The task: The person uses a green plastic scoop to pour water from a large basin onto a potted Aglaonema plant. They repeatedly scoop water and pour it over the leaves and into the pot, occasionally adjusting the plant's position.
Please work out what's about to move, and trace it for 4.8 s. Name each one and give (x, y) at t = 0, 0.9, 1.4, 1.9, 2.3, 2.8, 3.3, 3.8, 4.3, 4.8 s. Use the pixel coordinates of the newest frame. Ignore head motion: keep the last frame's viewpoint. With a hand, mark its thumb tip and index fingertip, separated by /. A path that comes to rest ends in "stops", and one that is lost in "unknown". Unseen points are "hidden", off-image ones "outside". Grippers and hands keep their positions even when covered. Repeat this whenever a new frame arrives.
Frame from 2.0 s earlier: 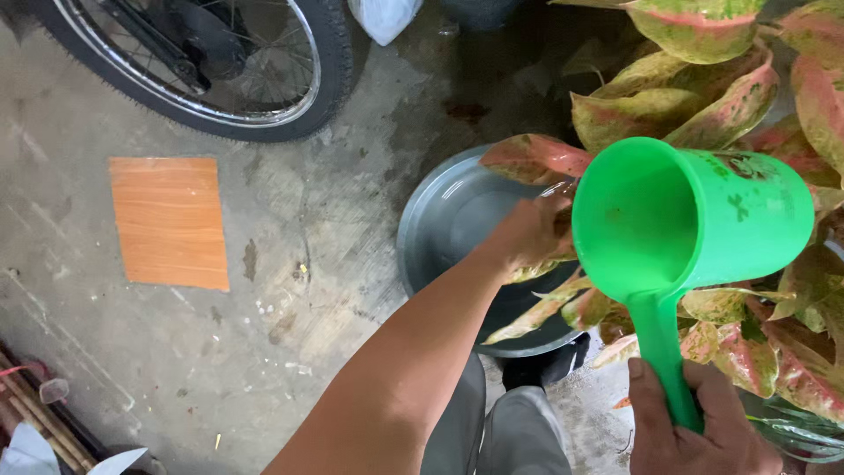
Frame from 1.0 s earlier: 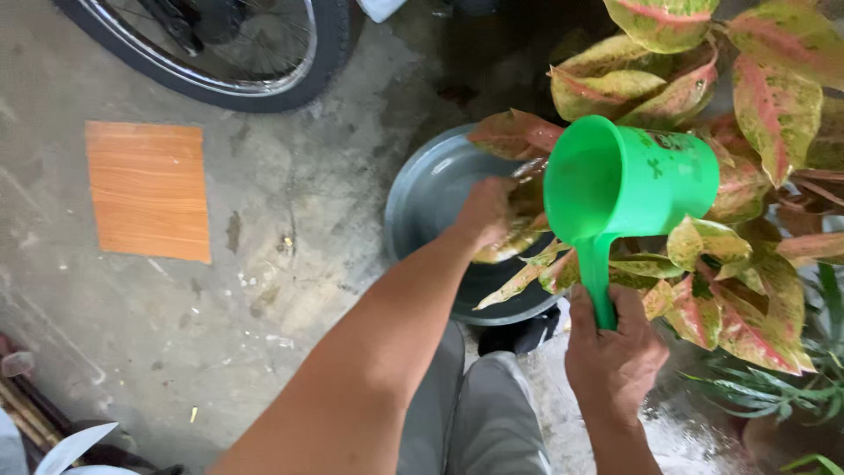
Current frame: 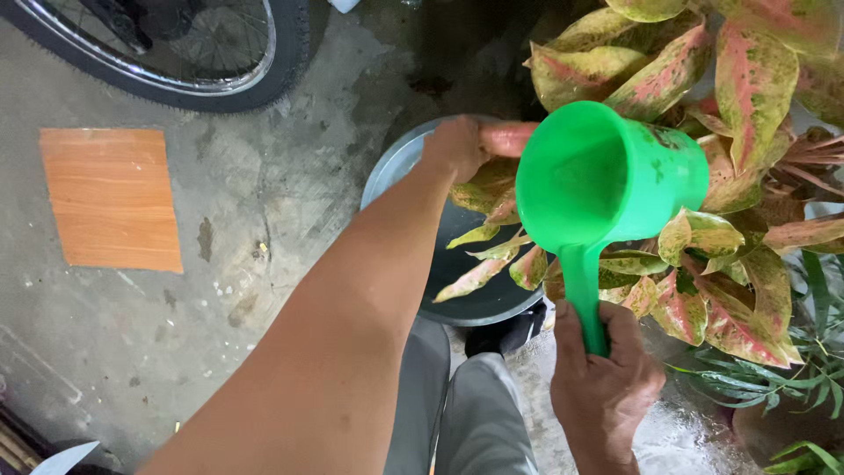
green plastic scoop: (600, 193) (565, 211) (666, 208) (780, 167) (732, 174) (661, 196) (626, 197) (603, 194) (593, 178) (603, 161)
left hand: (492, 154)/(476, 117) (495, 193)/(496, 190) (467, 123)/(462, 86) (635, 26)/(643, 54) (559, 146)/(548, 141) (529, 183)/(524, 178) (530, 181)/(522, 183) (522, 196)/(520, 186) (534, 195)/(528, 178) (526, 194)/(516, 182)
right hand: (565, 304)/(584, 316) (537, 327)/(557, 331) (635, 353)/(637, 347) (717, 336)/(713, 346) (681, 320)/(692, 331) (609, 327)/(634, 334) (584, 328)/(607, 333) (565, 331)/(586, 331) (553, 303)/(575, 308) (555, 267)/(574, 275)

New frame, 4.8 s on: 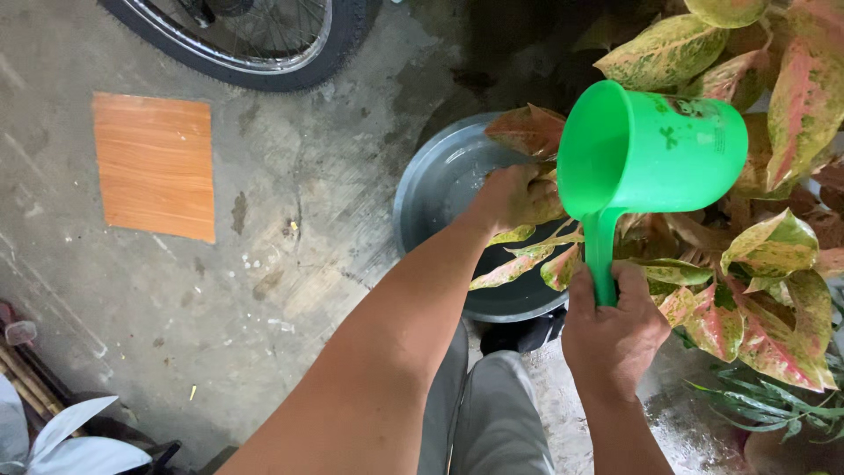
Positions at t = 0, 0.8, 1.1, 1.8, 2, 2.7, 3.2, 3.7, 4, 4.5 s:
green plastic scoop: (640, 166) (667, 185) (655, 202) (686, 200) (694, 204) (700, 230) (729, 240) (790, 291) outside hidden
left hand: (553, 197)/(544, 185) (559, 210)/(551, 205) (526, 229)/(532, 203) (529, 262)/(555, 209) (511, 256)/(521, 219) (562, 261)/(583, 203) (548, 259)/(549, 231) (552, 284)/(556, 227) (562, 342)/(560, 285) unknown
right hand: (581, 269)/(599, 279) (603, 295)/(621, 311) (600, 306)/(621, 323) (620, 324)/(636, 345) (617, 327)/(637, 347) (618, 335)/(631, 355) (585, 369)/(617, 368) (602, 435)/(648, 420) outside unknown

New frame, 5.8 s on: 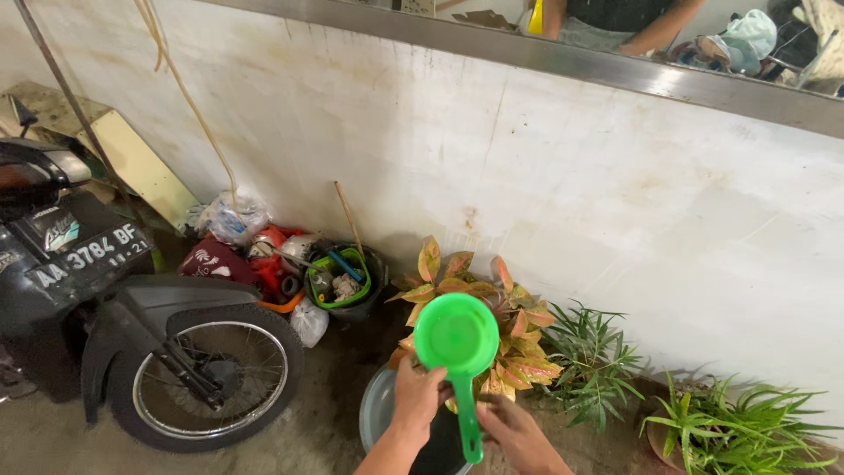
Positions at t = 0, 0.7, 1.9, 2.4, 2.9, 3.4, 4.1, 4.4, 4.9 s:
green plastic scoop: (456, 346) (471, 336) (519, 339) (513, 347) (491, 348) (472, 363) (462, 342) (514, 341) (518, 352)
left hand: (445, 365)/(432, 354) (466, 362)/(451, 355) (467, 374)/(465, 373) (454, 382)/(452, 384) (445, 366)/(447, 370) (441, 377)/(430, 359) (481, 368)/(486, 392) (528, 367)/(527, 371) (546, 388)/(539, 395)
right hand: (486, 409)/(481, 404) (481, 367)/(473, 373) (504, 365)/(509, 371) (502, 373)/(508, 383) (488, 379)/(494, 391) (470, 393)/(478, 410) (475, 391)/(474, 391) (524, 405)/(522, 384) outside/(739, 469)

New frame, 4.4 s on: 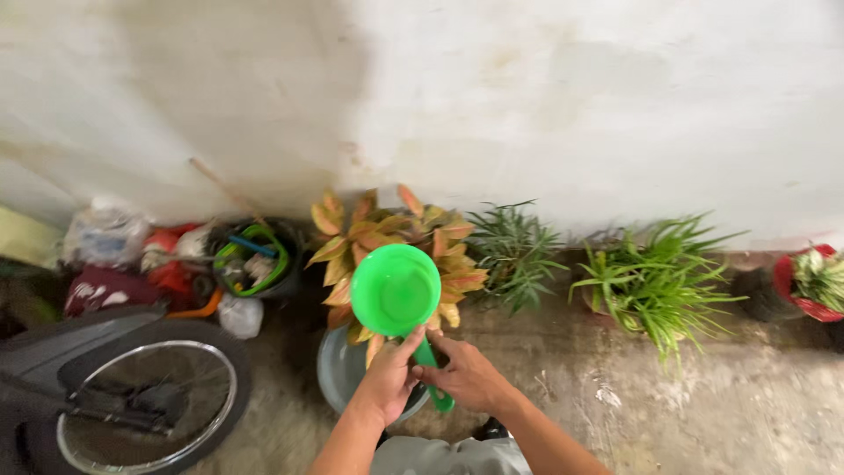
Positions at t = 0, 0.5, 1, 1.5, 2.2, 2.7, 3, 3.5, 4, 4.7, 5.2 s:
green plastic scoop: (398, 300) (416, 303) (565, 276) (653, 244) outside outside outside outside outside outside outside
left hand: (418, 324)/(425, 323) (453, 330)/(450, 337) (577, 314)/(567, 324) (664, 278)/(653, 283) outside outside outside outside outside outside outside
right hand: (416, 370)/(418, 342) (658, 369)/(646, 346) (765, 359)/(747, 348) (836, 279)/(816, 275) outside outside outside outside outside outside outside

